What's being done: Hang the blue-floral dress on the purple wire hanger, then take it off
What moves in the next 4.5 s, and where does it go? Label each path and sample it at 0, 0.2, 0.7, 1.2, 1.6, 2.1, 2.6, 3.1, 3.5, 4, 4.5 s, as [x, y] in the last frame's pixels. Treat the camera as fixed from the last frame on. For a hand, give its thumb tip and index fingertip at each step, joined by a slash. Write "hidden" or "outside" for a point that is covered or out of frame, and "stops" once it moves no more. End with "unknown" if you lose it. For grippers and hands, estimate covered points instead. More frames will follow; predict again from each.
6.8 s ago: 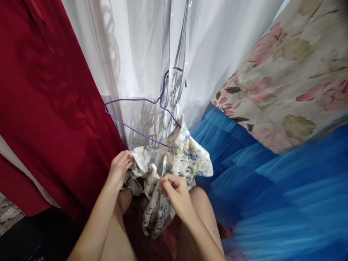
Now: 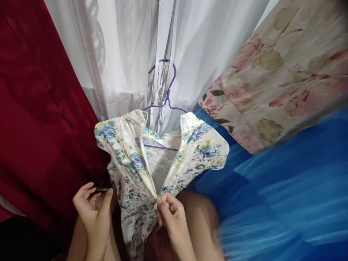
white dress with blue floral print: [158, 170] [170, 165] [166, 155] [164, 155] [166, 155] [157, 161] [150, 160] [157, 169] [166, 158] [186, 154] [186, 208]
left hand: [115, 187]/[96, 181] [137, 202]/[134, 190] [153, 199]/[156, 198] [147, 201]/[152, 199] [148, 203]/[152, 205] [157, 218]/[156, 228] [152, 198]/[157, 195] [159, 124]/[162, 130] [93, 133]/[94, 139] [182, 167]/[186, 165] [194, 195]/[190, 204]
right hand: [158, 196]/[161, 212] [155, 199]/[156, 215] [158, 196]/[157, 209] [152, 197]/[152, 203] [152, 201]/[153, 214] [171, 159]/[168, 166] [177, 125]/[174, 131] [166, 140]/[171, 150] [157, 173]/[166, 182] [170, 186]/[168, 174] [188, 217]/[185, 214]

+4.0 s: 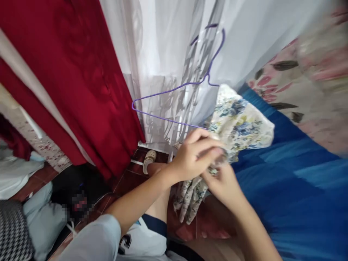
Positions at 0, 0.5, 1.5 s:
white dress with blue floral print: [223, 138] [212, 191] [176, 149]
left hand: [216, 148]/[221, 148] [223, 182]/[217, 189] [146, 114]/[149, 113]
right hand: [198, 165]/[198, 155] [213, 197]/[210, 195] [214, 126]/[216, 137]

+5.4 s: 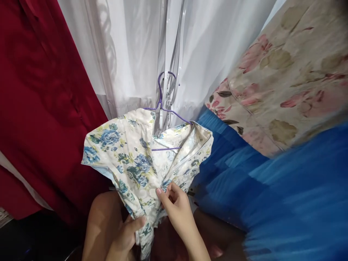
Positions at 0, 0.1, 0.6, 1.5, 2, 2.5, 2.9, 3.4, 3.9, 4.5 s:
white dress with blue floral print: [147, 167] [148, 165] [150, 162] [152, 159] [156, 163] [169, 171] [172, 226] [199, 202] [165, 178] [166, 169]
right hand: [161, 189]/[168, 200] [161, 185]/[169, 200] [162, 197]/[167, 213] [166, 131]/[169, 141] [156, 146]/[161, 155] [165, 180]/[171, 188] [172, 211]/[167, 209] [208, 135]/[214, 141] [188, 130]/[180, 127] [223, 139]/[207, 144]

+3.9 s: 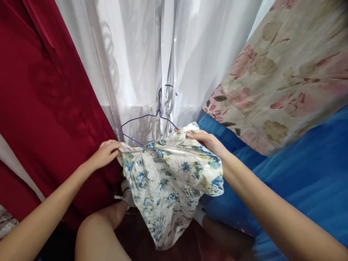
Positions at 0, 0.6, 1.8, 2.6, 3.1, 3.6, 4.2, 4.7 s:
white dress with blue floral print: [169, 181] [168, 172] [138, 191] [153, 178] [159, 172] [177, 162] [176, 160] [167, 163]
purple wire hanger: [159, 117] [159, 117] [175, 142] [174, 117] stops
left hand: [119, 151]/[124, 148] [129, 126]/[129, 125] unknown
right hand: [186, 134]/[179, 132] [218, 142]/[206, 147] [199, 183]/[202, 154] [225, 205]/[224, 191] [174, 197]/[176, 213] [181, 204]/[181, 217] [170, 201]/[171, 214] [179, 152]/[178, 158]

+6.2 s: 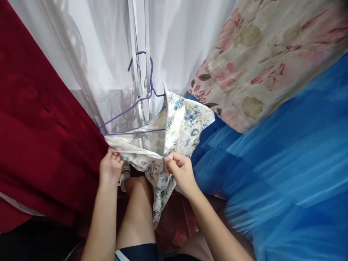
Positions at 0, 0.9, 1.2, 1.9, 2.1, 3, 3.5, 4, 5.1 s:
white dress with blue floral print: [166, 149] [169, 198] [170, 222] [178, 203] [170, 195] [142, 167] [139, 164] [135, 167] [159, 156]
left hand: [112, 148]/[113, 153] [171, 184]/[174, 177] [160, 219]/[160, 227] [138, 234]/[133, 223] [128, 221]/[126, 216] [99, 144]/[101, 147] [88, 149]/[89, 150] [101, 126]/[106, 120] [117, 128]/[125, 128]
right hand: [166, 159]/[170, 170] [161, 199]/[157, 191] [180, 210]/[163, 203] [194, 186]/[194, 178] [189, 159]/[190, 152] [175, 139]/[168, 128] [172, 141]/[171, 143] [173, 149]/[170, 150] [195, 120]/[205, 100]

